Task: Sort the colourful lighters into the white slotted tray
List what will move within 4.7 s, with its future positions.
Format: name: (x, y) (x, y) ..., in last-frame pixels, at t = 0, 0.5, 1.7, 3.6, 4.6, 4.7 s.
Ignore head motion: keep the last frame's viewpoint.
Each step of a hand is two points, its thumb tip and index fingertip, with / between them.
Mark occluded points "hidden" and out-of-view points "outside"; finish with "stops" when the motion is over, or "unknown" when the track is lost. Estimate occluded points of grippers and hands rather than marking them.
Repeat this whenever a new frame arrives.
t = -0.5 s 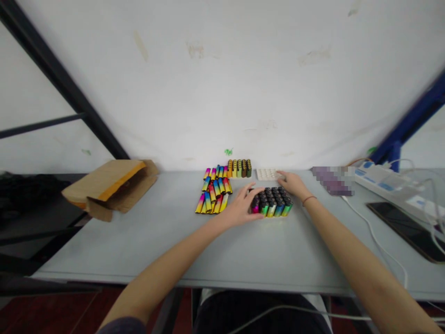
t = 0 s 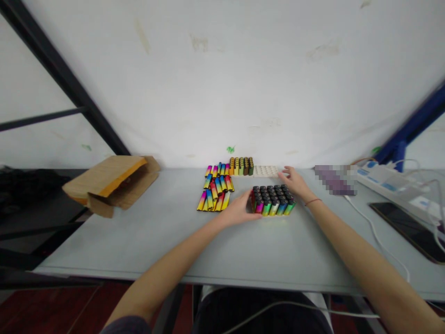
bunch of rainbow lighters: (257, 200) (251, 197) (221, 178) (214, 180) (220, 180) (220, 180)
left hand: (261, 219)/(257, 189) (257, 211)/(255, 188) (228, 168)/(222, 171) (214, 164)/(213, 169) (219, 168)/(216, 172) (220, 171)/(216, 172)

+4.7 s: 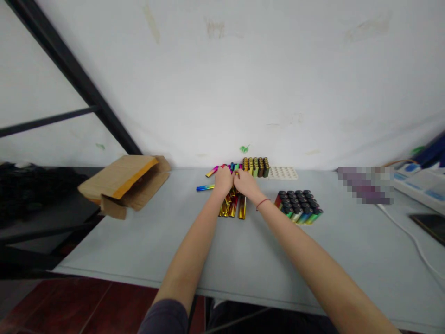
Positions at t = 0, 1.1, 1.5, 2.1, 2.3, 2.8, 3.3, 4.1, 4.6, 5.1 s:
bunch of rainbow lighters: hidden (283, 205) (283, 205) (283, 205) (283, 205) (283, 205) (277, 199) (277, 205) (277, 203) (264, 196)
left hand: (233, 171)/(229, 172) (222, 184)/(217, 171) unknown
right hand: (237, 173)/(233, 174) (234, 188)/(234, 180) (232, 189)/(234, 179) (301, 214)/(301, 193) (306, 223)/(314, 183) (297, 224)/(294, 198) (296, 223)/(293, 199) (297, 222)/(294, 201) (298, 222)/(295, 203) (300, 223)/(296, 204)

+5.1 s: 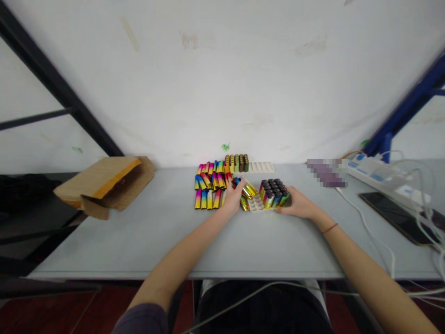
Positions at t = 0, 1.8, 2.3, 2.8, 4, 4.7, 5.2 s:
bunch of rainbow lighters: (243, 188) (214, 196) stops
green and gold lighter: hidden hidden (219, 230) (224, 229) (224, 196) hidden hidden
right hand: (275, 209)/(272, 194) (209, 205)/(209, 183) (215, 196)/(211, 190) (218, 252)/(216, 234) (218, 194)/(217, 191) (280, 208)/(279, 185) (277, 207)/(275, 188)

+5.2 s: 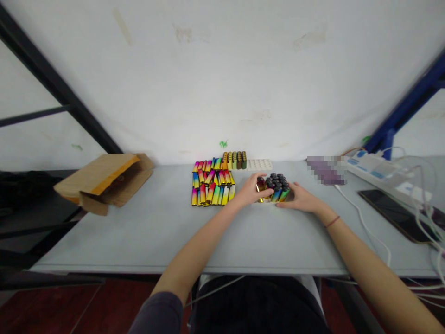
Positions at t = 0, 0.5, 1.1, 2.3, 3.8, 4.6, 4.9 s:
bunch of rainbow lighters: (263, 187) (264, 187) (262, 185) (215, 159) (210, 163) (204, 164) (204, 164)
left hand: (272, 193)/(267, 177) (270, 191)/(265, 183) (269, 184)/(263, 179) (221, 160)/(218, 161) (212, 162)/(207, 158) (283, 204)/(276, 176) (277, 192)/(273, 173)

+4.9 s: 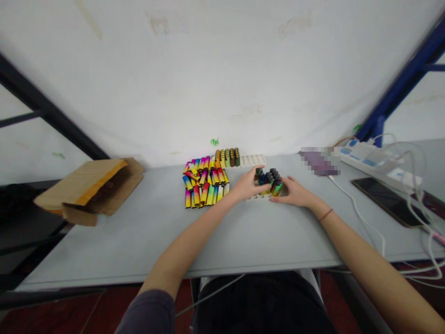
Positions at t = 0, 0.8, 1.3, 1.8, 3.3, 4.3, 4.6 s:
bunch of rainbow lighters: (261, 179) (263, 180) (245, 169) (211, 174) (201, 181) (201, 181) (203, 177)
left hand: (271, 188)/(267, 169) (269, 185)/(265, 176) (248, 167)/(245, 163) (214, 174)/(207, 169) (180, 177)/(175, 178) (203, 180)/(198, 177) (206, 174)/(201, 175)

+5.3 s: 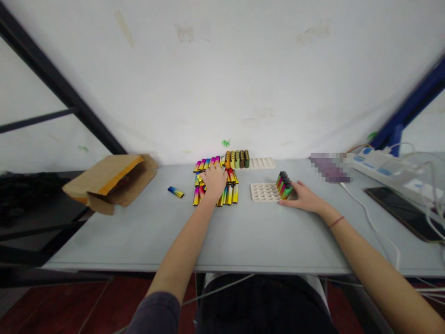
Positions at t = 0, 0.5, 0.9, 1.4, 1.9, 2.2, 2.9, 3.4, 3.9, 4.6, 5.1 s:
white slotted tray: (269, 192) (269, 192) (269, 192) (269, 192) (269, 192) (269, 192) (269, 192) (269, 192) (269, 192) (295, 176) (284, 164)
bunch of rainbow lighters: (284, 186) (284, 186) (284, 186) (284, 186) (284, 186) (284, 186) (281, 183) (281, 181) (280, 180) (250, 182) (256, 192)
blue and gold lighter: (176, 192) (176, 192) (176, 190) (193, 166) (207, 157) hidden hidden hidden hidden hidden hidden
left hand: (226, 171)/(220, 166) (229, 171)/(224, 168) (180, 182)/(172, 185) (196, 166)/(193, 164) (210, 154)/(210, 155) (276, 189)/(271, 168) (291, 193)/(283, 174) (290, 192)/(282, 179) (288, 186)/(280, 174) (260, 182)/(251, 176) (267, 196)/(256, 188)
right hand: (278, 201)/(278, 187) (278, 201)/(278, 187) (279, 202)/(278, 187) (279, 202)/(279, 187) (277, 202)/(277, 185) (277, 202)/(277, 184) (278, 202)/(277, 180) (278, 201)/(278, 183) (278, 201)/(278, 182) (303, 184)/(298, 178) (287, 171)/(286, 164)

